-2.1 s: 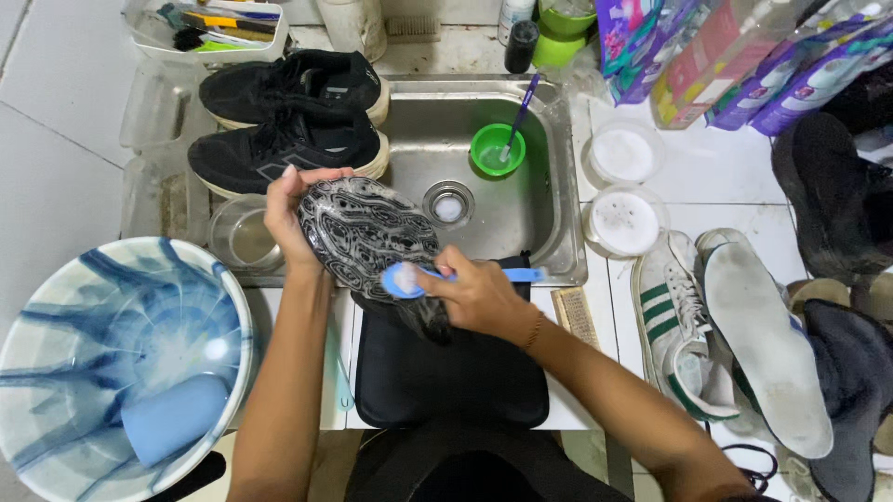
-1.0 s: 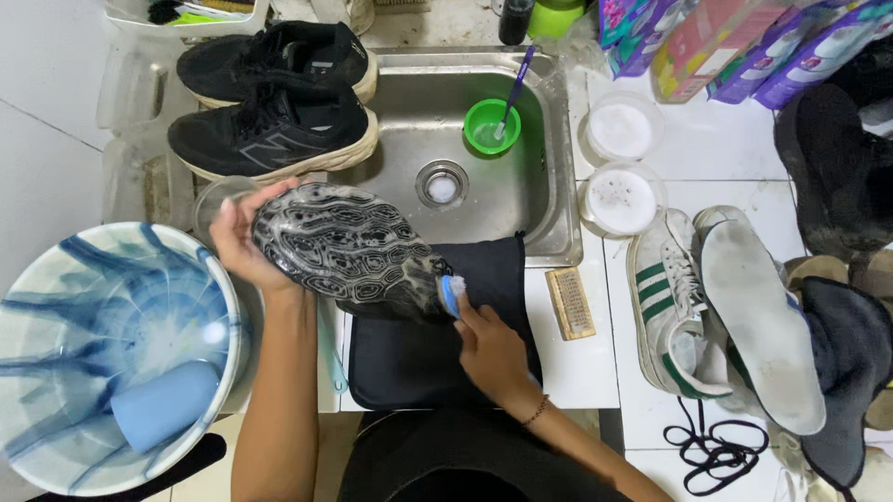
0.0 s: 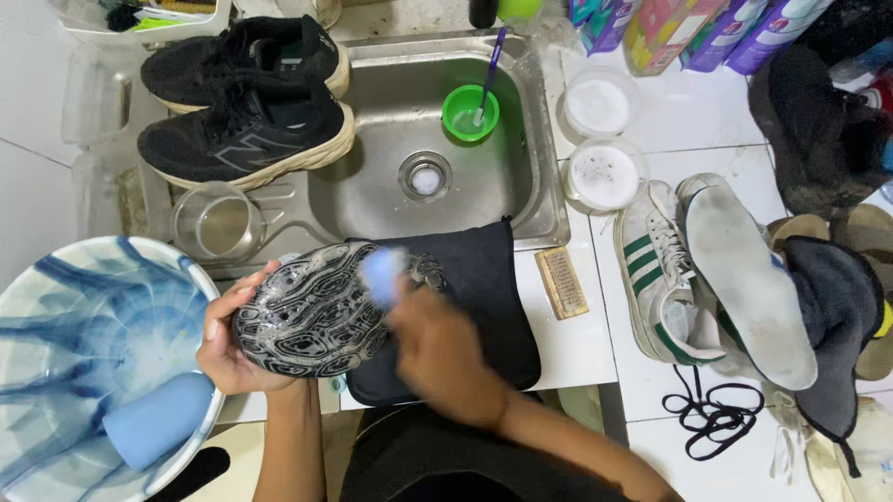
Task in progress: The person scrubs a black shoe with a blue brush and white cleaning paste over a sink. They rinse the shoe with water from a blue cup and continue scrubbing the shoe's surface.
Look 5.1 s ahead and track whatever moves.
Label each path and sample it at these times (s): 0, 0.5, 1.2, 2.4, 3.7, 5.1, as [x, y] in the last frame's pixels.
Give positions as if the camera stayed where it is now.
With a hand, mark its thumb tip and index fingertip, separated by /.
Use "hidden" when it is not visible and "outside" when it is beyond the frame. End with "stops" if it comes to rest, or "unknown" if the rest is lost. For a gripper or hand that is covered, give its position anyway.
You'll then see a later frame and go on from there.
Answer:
black shoe with soapy patterned sole: [335, 304] [344, 293] [394, 287] [418, 262] [425, 278] [356, 218]
blue long-handled scrub brush: [426, 328] [416, 356] [652, 211] [620, 162] [482, 150] [522, 262]
left hand: [213, 331]/[252, 298] [224, 317]/[259, 285] [380, 255]/[403, 250] [440, 269]/[417, 205] [456, 287]/[444, 241] [221, 251]/[224, 212]
right hand: [399, 327]/[387, 319] [391, 355]/[367, 326] [601, 185]/[607, 180] [579, 111]/[573, 177] [411, 196]/[475, 205] [514, 191]/[496, 201]

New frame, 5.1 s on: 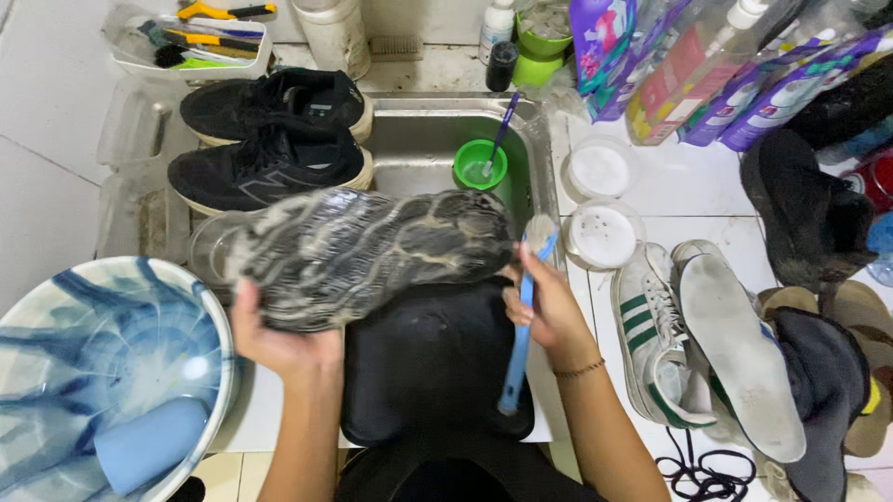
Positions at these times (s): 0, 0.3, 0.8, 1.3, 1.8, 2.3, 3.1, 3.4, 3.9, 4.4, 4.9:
black shoe with soapy patterned sole: [371, 257] [458, 228] [433, 254] [411, 270] [400, 260] [410, 251] [410, 266] [400, 270] [381, 267] [382, 269] [392, 270]
blue long-handled scrub brush: [525, 310] [580, 214] [502, 243] [654, 282] [667, 267] [509, 305] [460, 283] [468, 270] [449, 321] [453, 326] [455, 277]
left hand: [244, 279]/[250, 242] [390, 319]/[366, 283] [398, 330]/[357, 252] [423, 232]/[412, 186] [382, 169]/[389, 159] [367, 168]/[392, 154] [375, 187]/[393, 170] [363, 190]/[379, 188] [328, 190]/[350, 187] [325, 197]/[345, 198] [353, 193]/[372, 194]
right hand: [521, 242]/[503, 249] [545, 166]/[558, 145] [431, 252]/[459, 159] [588, 233]/[627, 198] [621, 227]/[623, 219] [462, 289]/[468, 272] [416, 262]/[407, 209] [424, 249]/[424, 197] [403, 307]/[407, 258] [410, 311]/[403, 271] [411, 261]/[417, 216]

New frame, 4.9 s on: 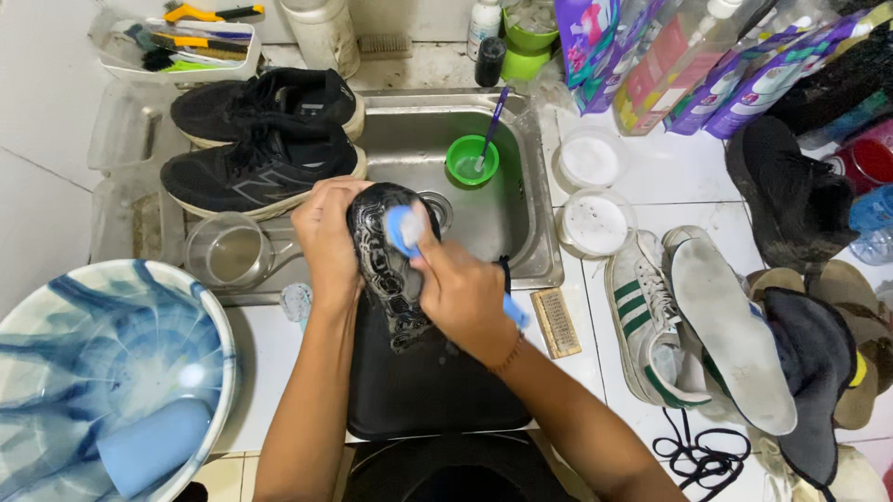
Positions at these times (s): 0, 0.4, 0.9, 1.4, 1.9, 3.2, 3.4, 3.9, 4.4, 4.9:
black shoe with soapy patterned sole: [393, 265] [388, 266] [378, 268] [373, 265] [379, 267] [377, 293] [386, 288] [370, 291] [408, 282] [413, 273]
blue long-handled scrub brush: [456, 269] [460, 258] [440, 251] [452, 311] [443, 329] [468, 345] [432, 339] [419, 357] [523, 235] [522, 140]
left hand: [353, 189]/[372, 191] [346, 192]/[367, 192] [330, 198]/[349, 202] [321, 208]/[340, 210] [318, 208]/[337, 210] [295, 272]/[323, 260] [314, 270]/[337, 254] [274, 282]/[301, 269] [355, 237]/[371, 235] [327, 221]/[394, 211]
right hand: [412, 255]/[417, 210] [421, 243]/[419, 207] [400, 237]/[402, 191] [421, 296]/[421, 262] [402, 324]/[404, 295] [438, 312]/[441, 280] [393, 323]/[391, 279] [383, 347]/[371, 333] [507, 204]/[482, 266] [443, 156]/[479, 184]

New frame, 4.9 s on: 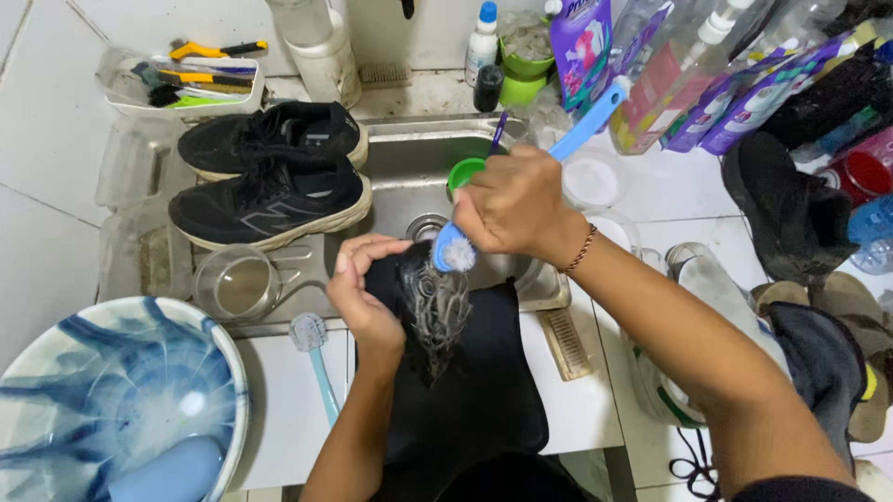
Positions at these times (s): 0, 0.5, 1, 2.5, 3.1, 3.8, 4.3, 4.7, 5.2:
black shoe with soapy patterned sole: [426, 307] [426, 321] [427, 314] [402, 331] [387, 324] [370, 331] [371, 350] [373, 337] [377, 309]
blue long-handled scrub brush: [530, 174] [473, 199] [497, 149] [485, 342] [475, 337] [423, 369] [433, 353] [439, 339] [425, 331]
left hand: [340, 259]/[405, 245] [335, 276]/[408, 259] [332, 275]/[406, 258] [316, 282]/[368, 275] [306, 283]/[349, 282] [265, 312]/[309, 302] [279, 337]/[322, 329] [297, 310]/[335, 310] [299, 265]/[336, 272]
right hand: [453, 193]/[489, 217] [399, 261]/[443, 265] [418, 216]/[457, 214] [435, 333]/[430, 300] [424, 323]/[420, 290] [375, 353]/[372, 308] [398, 338]/[394, 305] [398, 331]/[397, 316] [389, 332]/[380, 306]

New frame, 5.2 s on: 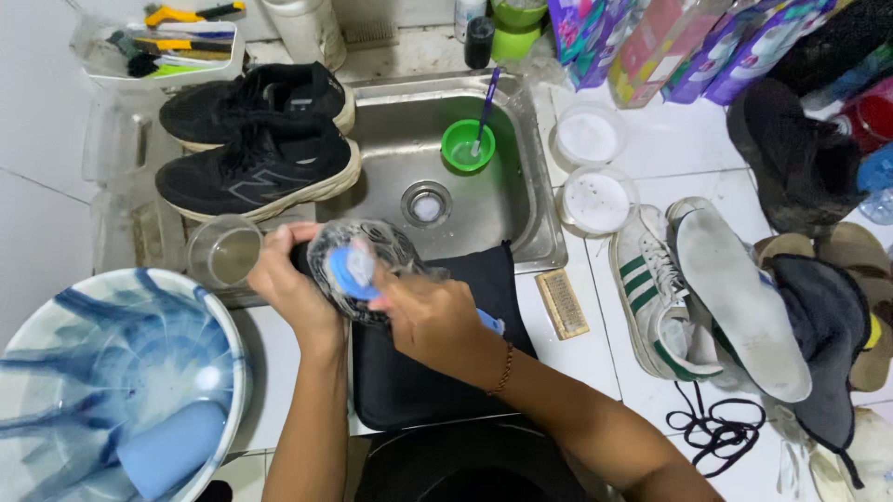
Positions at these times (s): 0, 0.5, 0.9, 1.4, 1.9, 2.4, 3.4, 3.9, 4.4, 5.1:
black shoe with soapy patterned sole: [366, 273] [362, 268] [372, 267] [366, 270] [373, 270] [392, 282] [348, 310] [342, 342] [351, 325] [340, 333]
blue long-handled scrub brush: [414, 294] [429, 277] [444, 261] [458, 306] [454, 329] [451, 274] [446, 343] [428, 351] [415, 374] [490, 362]
left hand: [282, 230]/[321, 237] [286, 218]/[328, 226] [295, 212]/[330, 224] [271, 221]/[307, 226] [280, 224]/[320, 230] [323, 222]/[357, 235] [274, 319]/[252, 311] [273, 376]/[248, 371] [278, 350]/[261, 355] [255, 363]/[246, 362]
right hand: [378, 295]/[368, 271] [396, 270]/[383, 242] [408, 256]/[401, 218] [422, 298]/[422, 280] [412, 332]/[418, 326] [413, 254]/[383, 216] [413, 336]/[415, 352] [402, 358]/[377, 324] [371, 389]/[358, 342] [457, 333]/[449, 341]

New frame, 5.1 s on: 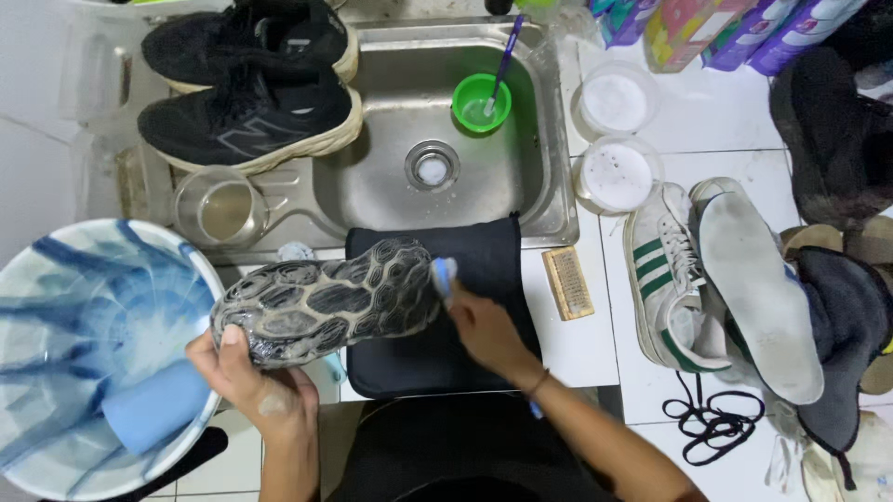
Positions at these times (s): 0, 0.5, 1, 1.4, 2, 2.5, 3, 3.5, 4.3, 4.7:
black shoe with soapy patterned sole: [328, 303] [407, 263] [447, 235] [423, 252] [433, 241] [428, 258] [466, 286] [467, 306] [456, 285] [455, 282]
blue long-handled scrub brush: [486, 339] [546, 237] [505, 177] [490, 214] [474, 297] [492, 289] [510, 265] [492, 291] [561, 280] [548, 267]
left hand: [233, 332]/[225, 328] [336, 371]/[306, 311] [443, 326]/[407, 267] [295, 183]/[351, 120] [303, 135]/[421, 123] [315, 163]/[410, 152] [452, 213]/[459, 221] [525, 381]/[483, 246] [470, 295]/[474, 195] [463, 311]/[470, 202]
right hand: [453, 307]/[444, 314] [520, 186]/[511, 155] [429, 215]/[496, 121] [449, 202]/[442, 159] [456, 285]/[430, 259] [473, 274]/[449, 241] [506, 252]/[472, 219] [484, 272]/[488, 231] [509, 281]/[470, 245] [505, 287]/[471, 257]

